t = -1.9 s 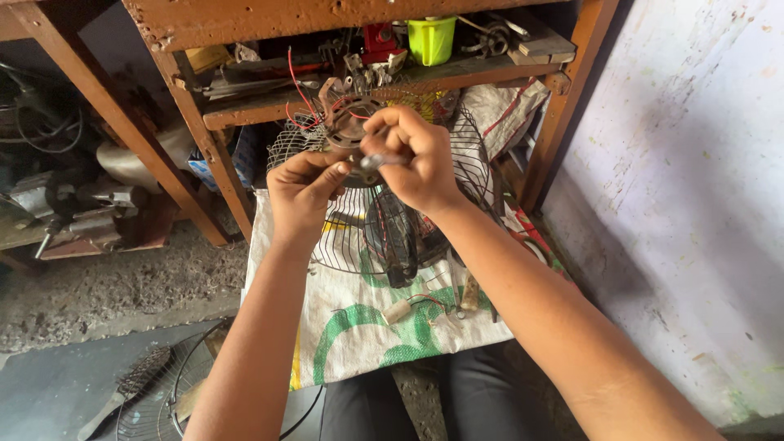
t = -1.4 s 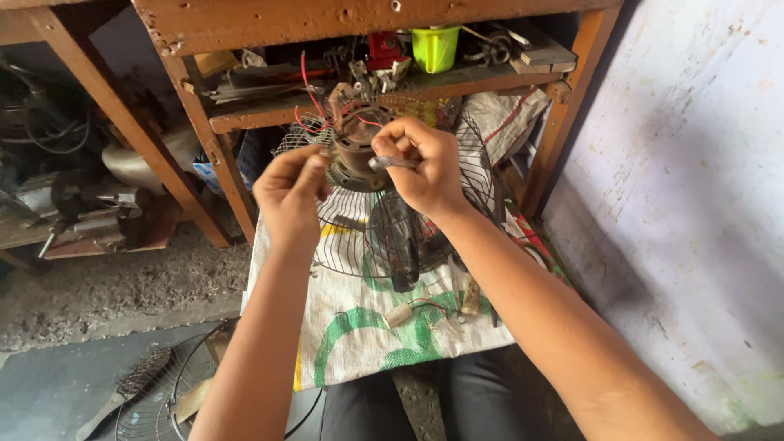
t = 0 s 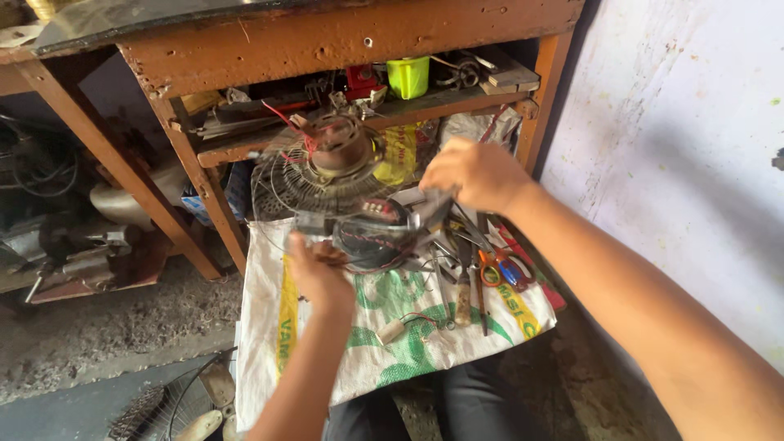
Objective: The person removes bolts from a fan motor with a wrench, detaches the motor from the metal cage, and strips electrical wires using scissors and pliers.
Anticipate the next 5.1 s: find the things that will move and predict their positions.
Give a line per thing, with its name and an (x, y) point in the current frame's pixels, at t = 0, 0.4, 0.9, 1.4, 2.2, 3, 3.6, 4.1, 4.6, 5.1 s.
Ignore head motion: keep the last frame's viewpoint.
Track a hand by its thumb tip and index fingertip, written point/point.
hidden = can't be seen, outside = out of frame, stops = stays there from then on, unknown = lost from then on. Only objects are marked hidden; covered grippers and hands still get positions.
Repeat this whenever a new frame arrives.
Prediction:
silver metal wrench: (439, 196) (419, 157) (397, 173) (396, 189) (418, 207) (394, 155) (421, 213) (406, 152) (420, 194) (412, 225)
left hand: (294, 235)/(304, 240) (391, 250)/(392, 248) (379, 247)/(350, 205) (395, 268)/(356, 201) (363, 200)/(364, 199) (360, 203)/(358, 209) (363, 201)/(364, 210) stops
right hand: (446, 190)/(425, 185) (428, 164)/(427, 160) (398, 173)/(405, 172) (389, 181)/(403, 197) (395, 190)/(407, 208) (385, 153)/(400, 170) (387, 196)/(403, 217) (381, 169)/(391, 169) (387, 182)/(399, 200) (380, 198)/(387, 219)

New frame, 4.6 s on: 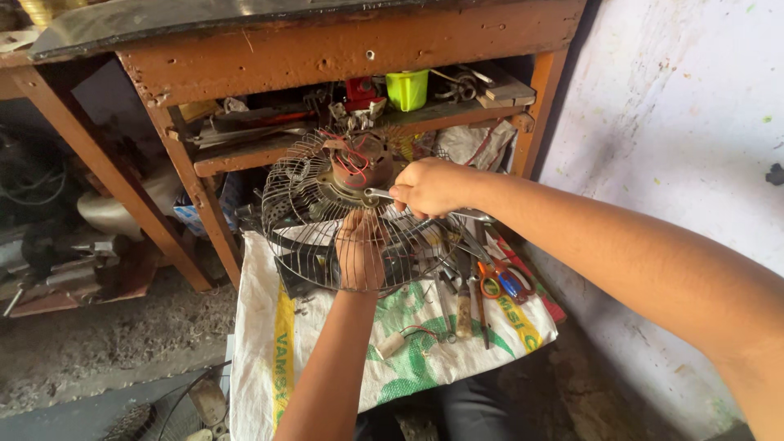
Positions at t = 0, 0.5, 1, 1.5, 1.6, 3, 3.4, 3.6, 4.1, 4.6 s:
silver metal wrench: (426, 205) (418, 235) (396, 175) (425, 233) (425, 234) (391, 203) stops
right hand: (393, 192)/(405, 210) (387, 208)/(393, 229) (387, 173)/(395, 190) (390, 208)/(398, 228) (389, 207)/(396, 228) (376, 210)/(369, 204) stops

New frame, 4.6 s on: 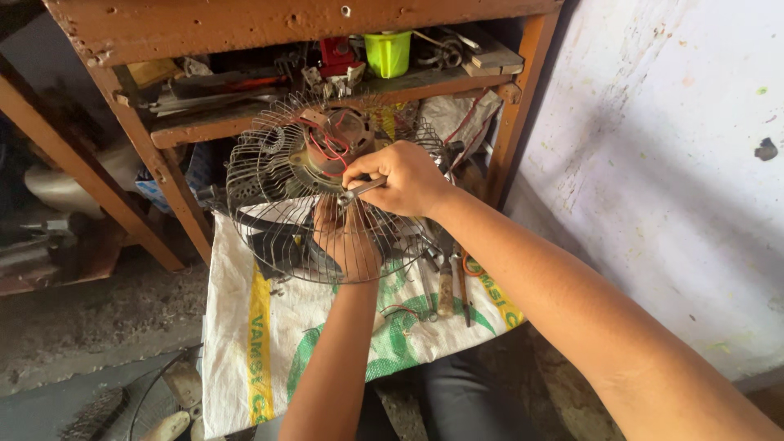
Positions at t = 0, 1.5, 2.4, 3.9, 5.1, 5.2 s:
left hand: (354, 198)/(343, 195) (351, 197)/(341, 189) (349, 195)/(345, 184) (347, 196)/(344, 187) (337, 203)/(352, 197) (335, 204)/(351, 197)

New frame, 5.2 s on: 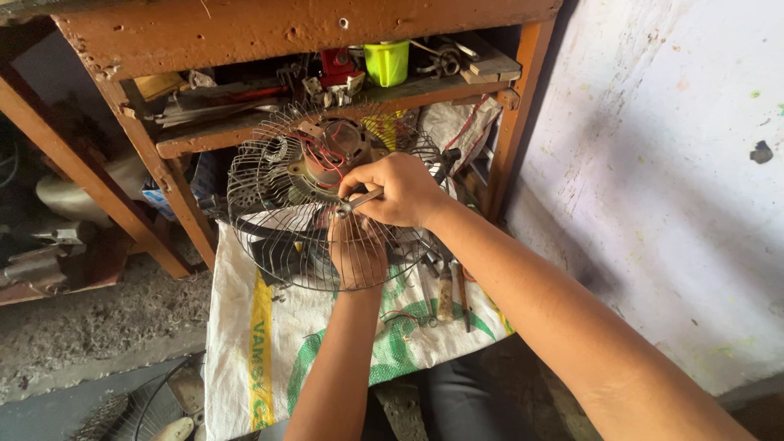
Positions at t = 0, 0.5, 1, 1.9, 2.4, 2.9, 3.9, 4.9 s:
silver metal wrench: (370, 195) (374, 195) (374, 197) (376, 199) (387, 198) (451, 127) hidden hidden
left hand: (338, 210)/(353, 203) (344, 205)/(350, 202) (352, 207)/(348, 200) (314, 234)/(315, 231) (238, 259)/(239, 245) (344, 196)/(344, 185) (338, 198)/(344, 186) (336, 199)/(342, 188)
right hand: (354, 205)/(343, 194) (359, 203)/(350, 194) (360, 203)/(349, 195) (362, 206)/(351, 197) (378, 214)/(365, 199) (456, 140)/(448, 132) (357, 198)/(349, 202) (351, 199)/(343, 199)

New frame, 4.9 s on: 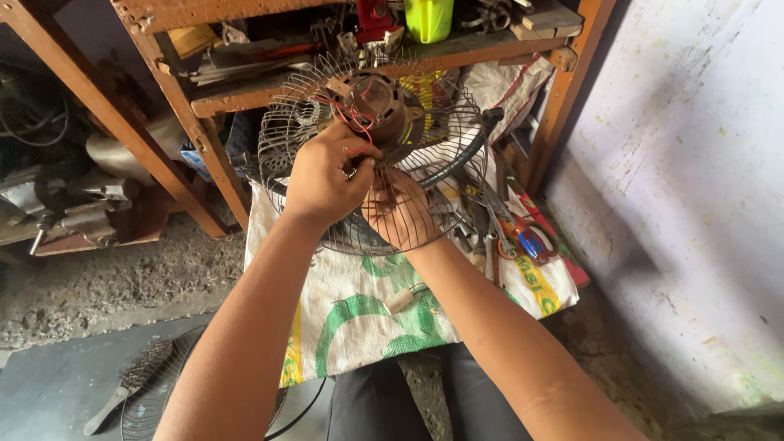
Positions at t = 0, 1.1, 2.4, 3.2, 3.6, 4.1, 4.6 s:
right hand: (383, 165)/(375, 165) (390, 164)/(384, 168) (378, 186)/(368, 168) (390, 164)/(377, 169) (387, 166)/(374, 165) (387, 168)/(377, 170) (390, 174)/(376, 168)

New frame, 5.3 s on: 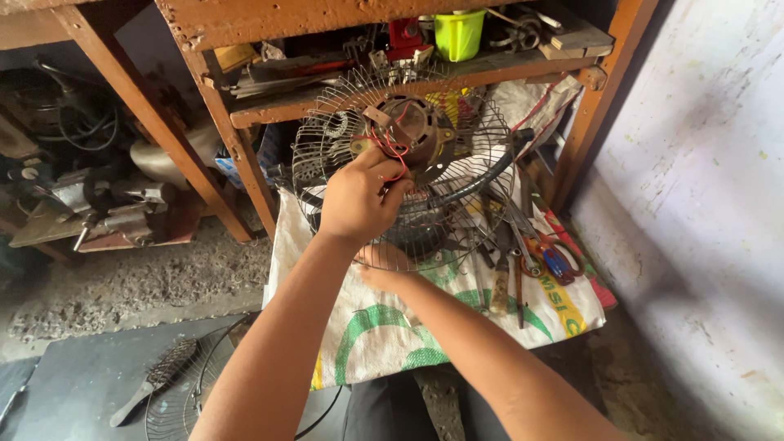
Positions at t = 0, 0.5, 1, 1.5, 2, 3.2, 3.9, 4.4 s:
rusty fan motor with red wires: (404, 132) (404, 132) (404, 132) (404, 132) (403, 121) (306, 285) (352, 277) (394, 248)
wire fan cage with black base: (405, 185) (405, 185) (405, 185) (405, 185) (410, 177) (399, 185) (434, 49) (392, 26)
black power adapter: hidden (334, 233) (334, 233) (334, 233) (334, 233) (334, 233) (444, 263) (563, 232)
left hand: (405, 185)/(403, 178) (286, 168)/(290, 170) (307, 269)/(306, 274) (363, 166)/(321, 127) (426, 148)/(368, 101) (306, 292)/(245, 256) (370, 282)/(312, 247) (415, 251)/(380, 216)
right hand: (359, 267)/(357, 261) (414, 284)/(401, 275) (411, 289)/(401, 278) (414, 286)/(403, 277) (416, 284)/(409, 278) (455, 162)/(453, 130) outside outside

